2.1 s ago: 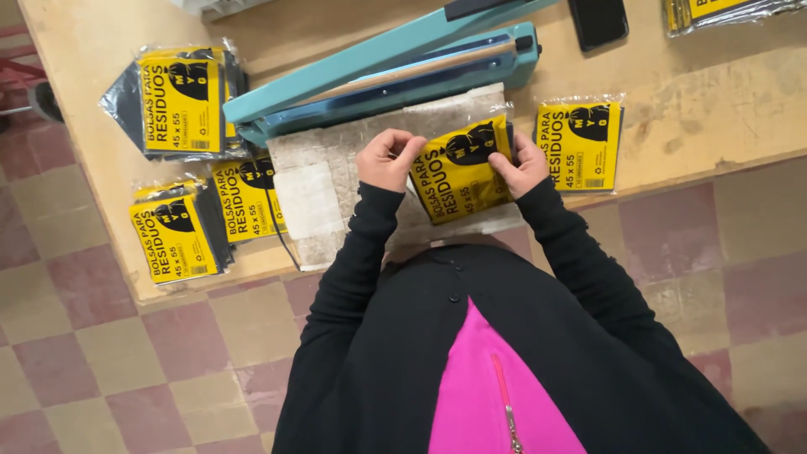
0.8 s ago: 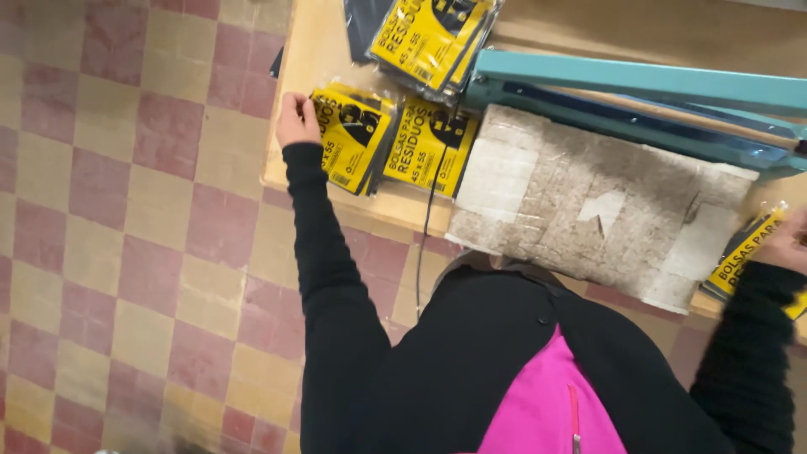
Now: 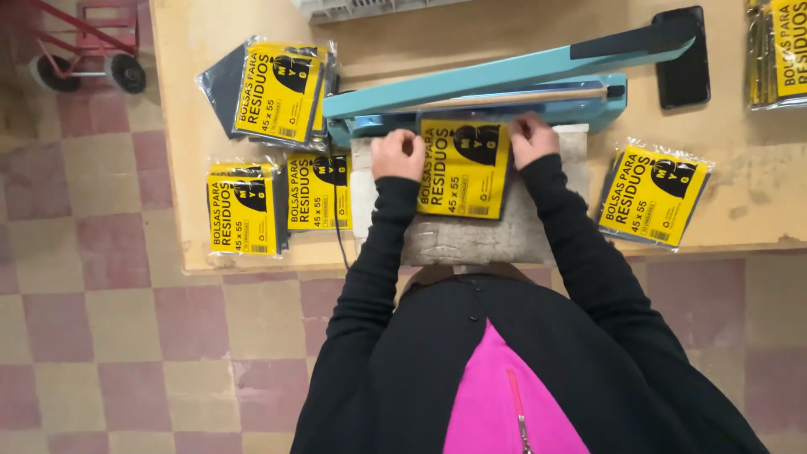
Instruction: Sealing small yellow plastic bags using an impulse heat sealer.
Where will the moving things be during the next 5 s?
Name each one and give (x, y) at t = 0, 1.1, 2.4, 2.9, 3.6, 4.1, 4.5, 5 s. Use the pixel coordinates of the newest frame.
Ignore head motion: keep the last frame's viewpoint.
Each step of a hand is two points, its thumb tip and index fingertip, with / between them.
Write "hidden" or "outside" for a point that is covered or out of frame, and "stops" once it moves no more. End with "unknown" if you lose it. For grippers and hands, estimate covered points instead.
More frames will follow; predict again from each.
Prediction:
teal impulse heat sealer: (479, 91) (467, 110) (465, 103) (491, 99) stops
yellow trash bag packet: (463, 168) (450, 157) (453, 150) (477, 171) (533, 207) (623, 202) (682, 199) (682, 199)
yellow trash bag packet: (242, 211) (242, 211) (242, 211) (242, 211) (242, 211) (242, 211) (270, 205) (367, 201)
left hand: (416, 139)/(413, 141) (410, 131)/(404, 136) (479, 191)/(495, 156) (441, 154)/(420, 134) (486, 156)/(482, 157) (277, 170)/(271, 172) (236, 178)/(230, 182) (350, 201)/(343, 201)
right hand: (512, 120)/(512, 120) (460, 77)/(485, 77) (466, 74)/(485, 74) (521, 131)/(528, 131) (554, 171)/(563, 158) unknown

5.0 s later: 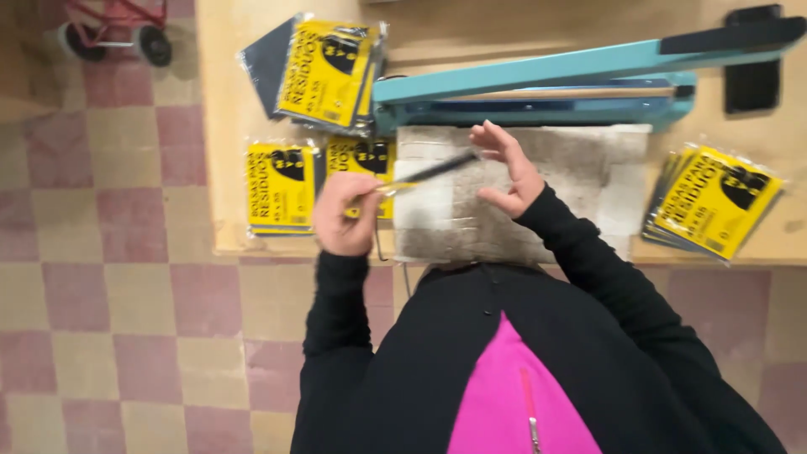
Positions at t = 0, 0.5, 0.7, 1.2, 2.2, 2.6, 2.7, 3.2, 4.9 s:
teal impulse heat sealer: (540, 86) (540, 86) (540, 86) (540, 86) (505, 104) (506, 101) (507, 98) (517, 102) (523, 95)
yellow trash bag packet: (414, 179) (498, 172) (497, 156) (497, 156) (494, 156) (494, 156) (495, 153) (507, 151) (690, 203)
yellow trash bag packet: (280, 185) (280, 185) (280, 185) (280, 185) (280, 185) (280, 185) (280, 185) (280, 185) (299, 175)
left hand: (375, 183)/(369, 182) (452, 130)/(446, 131) (449, 122)/(437, 126) (450, 113)/(436, 122) (522, 207)/(543, 164) (523, 206)/(544, 168) (524, 206)/(544, 167) (482, 163)/(459, 133) (254, 139)/(251, 142)
right hand: (479, 184)/(489, 127) (549, 125)/(545, 125) (543, 105)/(549, 103) (515, 105)/(531, 108) (510, 64)/(523, 64) (509, 69)/(520, 70) (507, 69)/(519, 70) (515, 61)/(528, 67) unknown

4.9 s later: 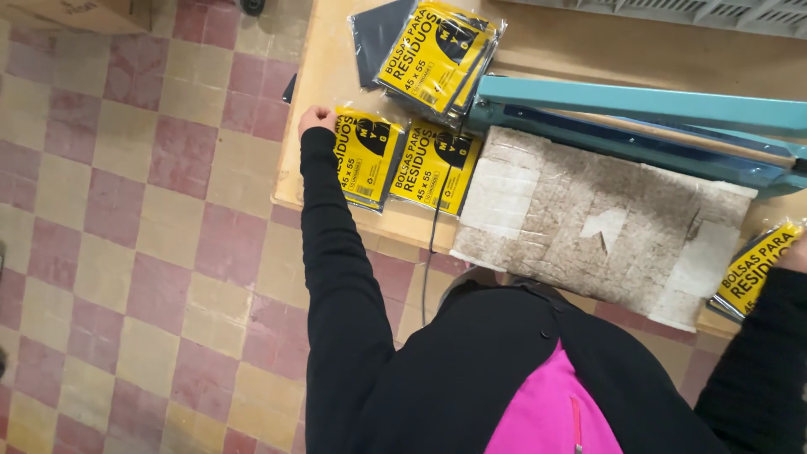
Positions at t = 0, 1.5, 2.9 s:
teal impulse heat sealer: (646, 124) (646, 124) (594, 148)
yellow trash bag packet: (363, 155) (563, 203) (558, 207)
left hand: (332, 110)/(328, 112) (521, 152)/(512, 151) (560, 250)/(601, 223)

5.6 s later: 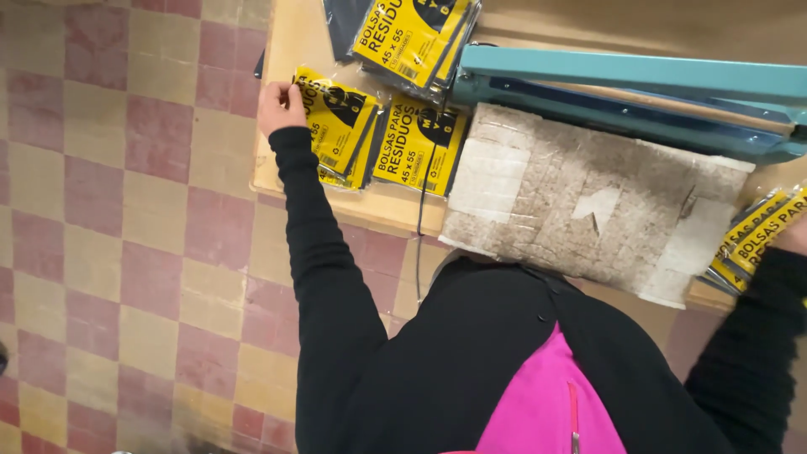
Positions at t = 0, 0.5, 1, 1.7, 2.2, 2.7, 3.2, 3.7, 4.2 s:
teal impulse heat sealer: (633, 91) (633, 91) (633, 91) (587, 93) (563, 111) (551, 121) (560, 122) (575, 110) (572, 106)
yellow trash bag packet: (333, 120) (495, 184) (539, 167) (538, 158) (546, 168) (535, 168) (552, 167) (552, 167) (566, 170)
yellow trash bag packet: hidden (303, 150) (303, 150) (303, 150) (303, 150) (303, 150) (303, 150) (299, 168) (314, 156)
left hand: (297, 86)/(292, 90) (454, 170)/(453, 163) (502, 123)/(495, 121) (497, 117)/(489, 114) (515, 142)/(514, 133) (552, 204)/(584, 170) (527, 186)/(539, 164) (276, 156)/(261, 158) (269, 136)/(262, 137)

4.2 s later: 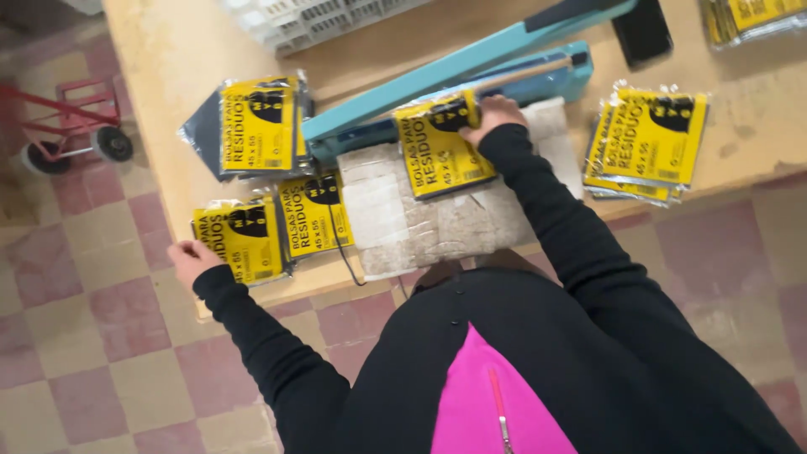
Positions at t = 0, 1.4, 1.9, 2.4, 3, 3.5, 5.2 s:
teal impulse heat sealer: (448, 88) (448, 88) (448, 88) (430, 107) (420, 113) (409, 106) (393, 80)
yellow trash bag packet: (445, 143) (604, 124) (604, 124) (604, 124) (604, 124) (604, 124) hidden
yellow trash bag packet: (240, 240) (411, 158) (414, 153) (407, 156) (408, 154) (404, 149) hidden
yellow trash bag packet: hidden (222, 251) (222, 251) (222, 251) (222, 251) (222, 251) (239, 223)
left hand: (195, 243)/(191, 247) (366, 137)/(364, 138) (370, 132)/(366, 136) (367, 133)/(362, 143) (447, 183)/(452, 144) (445, 180)/(451, 146) (229, 217)/(203, 226)
right hand: (459, 131)/(483, 108) (444, 97)/(452, 99) (409, 78)/(421, 80) (402, 69)/(423, 66) (399, 70)/(417, 69) (396, 64)/(411, 61) unknown

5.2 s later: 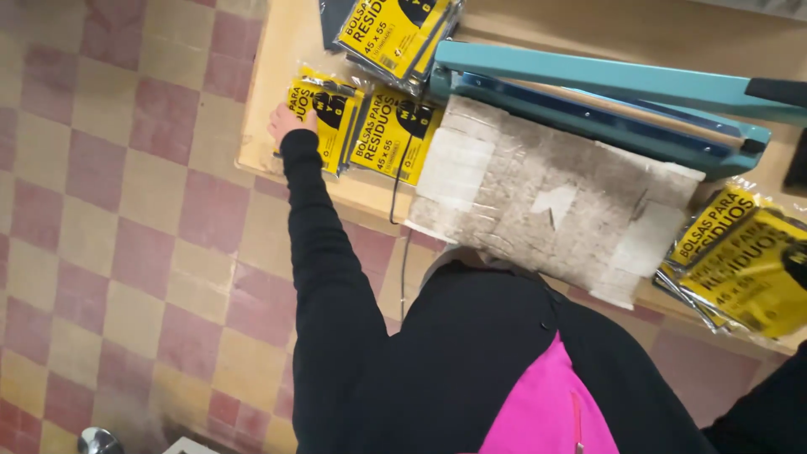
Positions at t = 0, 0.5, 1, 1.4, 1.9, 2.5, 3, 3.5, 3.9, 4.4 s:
teal impulse heat sealer: (605, 95) (605, 95) (605, 95) (605, 95) (601, 106) (559, 123) (558, 124) (561, 129) (571, 122) (571, 122)
yellow trash bag packet: (318, 122) (328, 117) (505, 218) (530, 182) (531, 170) (538, 169) (538, 169) (538, 169) (538, 169) (559, 183)
yellow trash bag packet: (392, 32) (392, 32) (392, 32) (392, 32) (392, 32) (392, 32) (371, 34) (365, 46) (337, 43) (463, 174)
left hand: (313, 111)/(285, 105) (294, 89)/(291, 91) (464, 183)/(465, 178) (498, 130)/(493, 126) (495, 122)/(478, 125) (494, 129)/(480, 133) (351, 17)/(324, 7) (334, 0)/(330, 4) (276, 19)/(276, 13) (369, 140)/(365, 148)

